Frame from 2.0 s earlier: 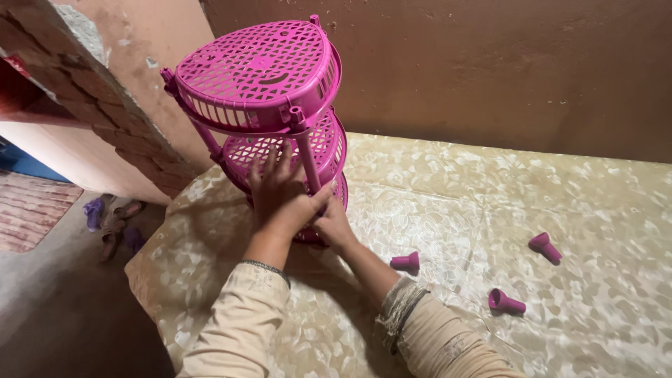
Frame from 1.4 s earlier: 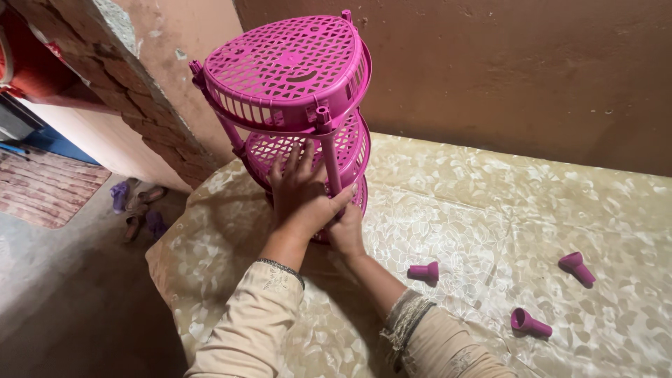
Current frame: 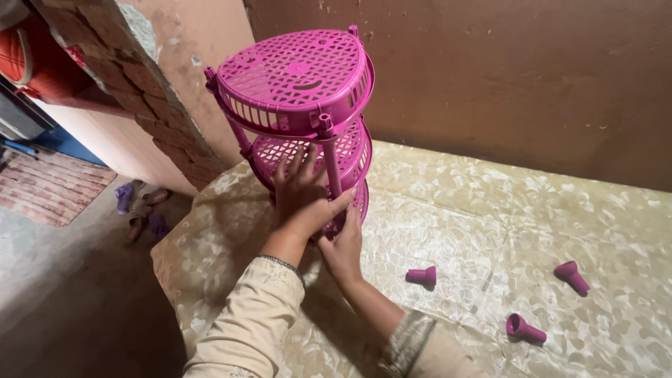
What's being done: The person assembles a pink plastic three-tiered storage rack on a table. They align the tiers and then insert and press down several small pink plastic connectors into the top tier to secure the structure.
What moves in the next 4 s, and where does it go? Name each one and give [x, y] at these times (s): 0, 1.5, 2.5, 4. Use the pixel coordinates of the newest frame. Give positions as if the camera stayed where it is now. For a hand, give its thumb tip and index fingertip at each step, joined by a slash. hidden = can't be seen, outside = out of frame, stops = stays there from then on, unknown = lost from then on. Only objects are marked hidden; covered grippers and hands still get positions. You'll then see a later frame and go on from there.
pink three-tier plastic rack: [302, 136] [321, 125] [294, 130] [283, 134]
left hand: [351, 196]/[331, 152] [344, 192]/[338, 147] [377, 172]/[349, 138] [365, 178]/[341, 148]
right hand: [324, 230]/[339, 202] [311, 211]/[312, 206] [363, 192]/[381, 168] [353, 189]/[334, 198]

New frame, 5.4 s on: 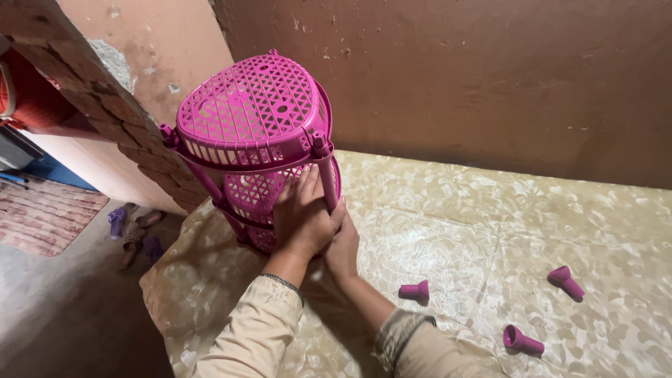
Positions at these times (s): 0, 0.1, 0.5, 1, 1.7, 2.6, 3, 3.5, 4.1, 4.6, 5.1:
pink three-tier plastic rack: [262, 158] [261, 157] [262, 155] [261, 158] [299, 165] [271, 175] [274, 184] [273, 184] [267, 184] [270, 182] [266, 176]
left hand: [341, 200]/[321, 173] [342, 201]/[320, 172] [341, 200]/[324, 171] [342, 200]/[321, 170] [300, 229]/[272, 184] [322, 201]/[302, 174] [347, 217]/[322, 181] [340, 216]/[322, 184] [337, 215]/[320, 186] stops
right hand: [326, 219]/[326, 210] [328, 210]/[320, 216] [325, 225]/[320, 221] [334, 203]/[320, 208] [284, 267]/[292, 242] [355, 200]/[354, 192] [349, 244]/[344, 235] [340, 243]/[340, 233] [332, 235]/[331, 237] [335, 248]/[341, 234] [333, 240]/[330, 238]

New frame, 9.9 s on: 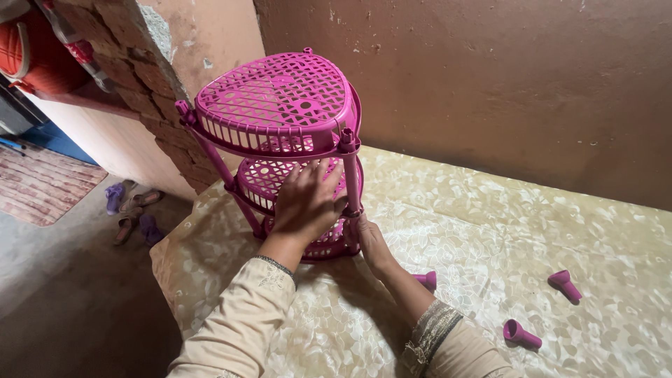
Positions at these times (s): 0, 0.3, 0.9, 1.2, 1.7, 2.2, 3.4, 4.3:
pink three-tier plastic rack: [284, 155] [281, 155] [286, 159] [293, 158] [295, 157] [293, 160] [381, 189] [390, 200]
left hand: [347, 191]/[337, 162] [346, 190]/[336, 164] [248, 175]/[208, 158] [251, 175]/[229, 159] [248, 173]/[226, 155] [248, 173]/[227, 160] [321, 178]/[298, 151] [497, 316]/[512, 305]
right hand: [363, 214]/[356, 239] [362, 213]/[355, 238] [364, 211]/[354, 236] [366, 213]/[356, 236] [366, 212]/[356, 236] [367, 213]/[354, 236] [375, 287]/[378, 273] [491, 260]/[492, 252]

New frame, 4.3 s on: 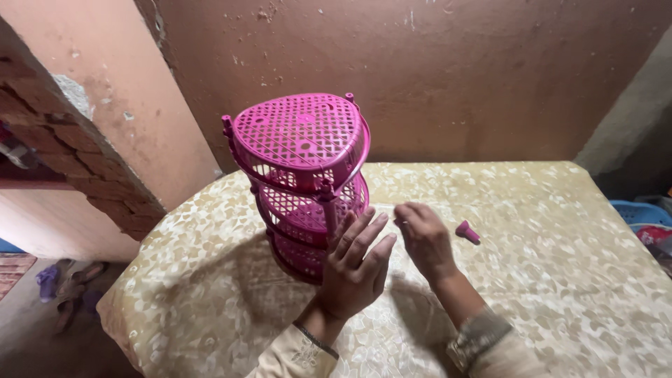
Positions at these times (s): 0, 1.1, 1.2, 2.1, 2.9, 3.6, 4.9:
pink three-tier plastic rack: [302, 187] [302, 187] [302, 187] [315, 197] stops
small pink plastic connector: hidden [530, 200] [494, 189] [220, 97] [223, 100] [225, 103] [221, 99]
left hand: [386, 245]/[391, 232] [426, 242]/[419, 240] [427, 244]/[424, 237] [233, 130]/[232, 116] stops
right hand: [399, 221]/[398, 215] [511, 205]/[496, 187] [435, 232]/[429, 218] [219, 100]/[210, 90] [225, 108]/[204, 93] [215, 108]/[208, 97] [211, 110]/[212, 82]

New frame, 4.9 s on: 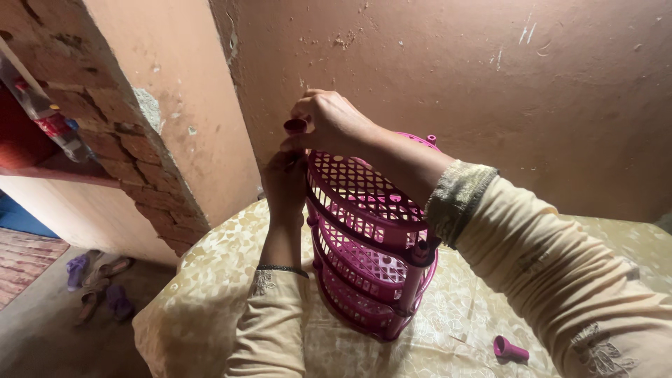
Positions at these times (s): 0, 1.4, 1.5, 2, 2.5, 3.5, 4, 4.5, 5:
pink three-tier plastic rack: [370, 239] [371, 238] [371, 238] [369, 235] [371, 237] [450, 242] stops
small pink plastic connector: [296, 129] [300, 130] [300, 130] [301, 128] [308, 130] [414, 121] stops
left hand: [304, 158]/[305, 149] [307, 157]/[307, 148] [306, 157]/[305, 149] [305, 157]/[304, 149] [311, 159]/[312, 152] [410, 145]/[412, 136] [406, 147]/[410, 136] [412, 143]/[413, 135] [412, 143]/[416, 135]
right hand: [290, 142]/[293, 112] [295, 138]/[292, 124] [294, 140]/[299, 122] [296, 142]/[301, 124] [298, 140]/[307, 126] [414, 122]/[408, 110] [416, 124]/[414, 111] [409, 125]/[413, 111] [408, 122]/[410, 112]

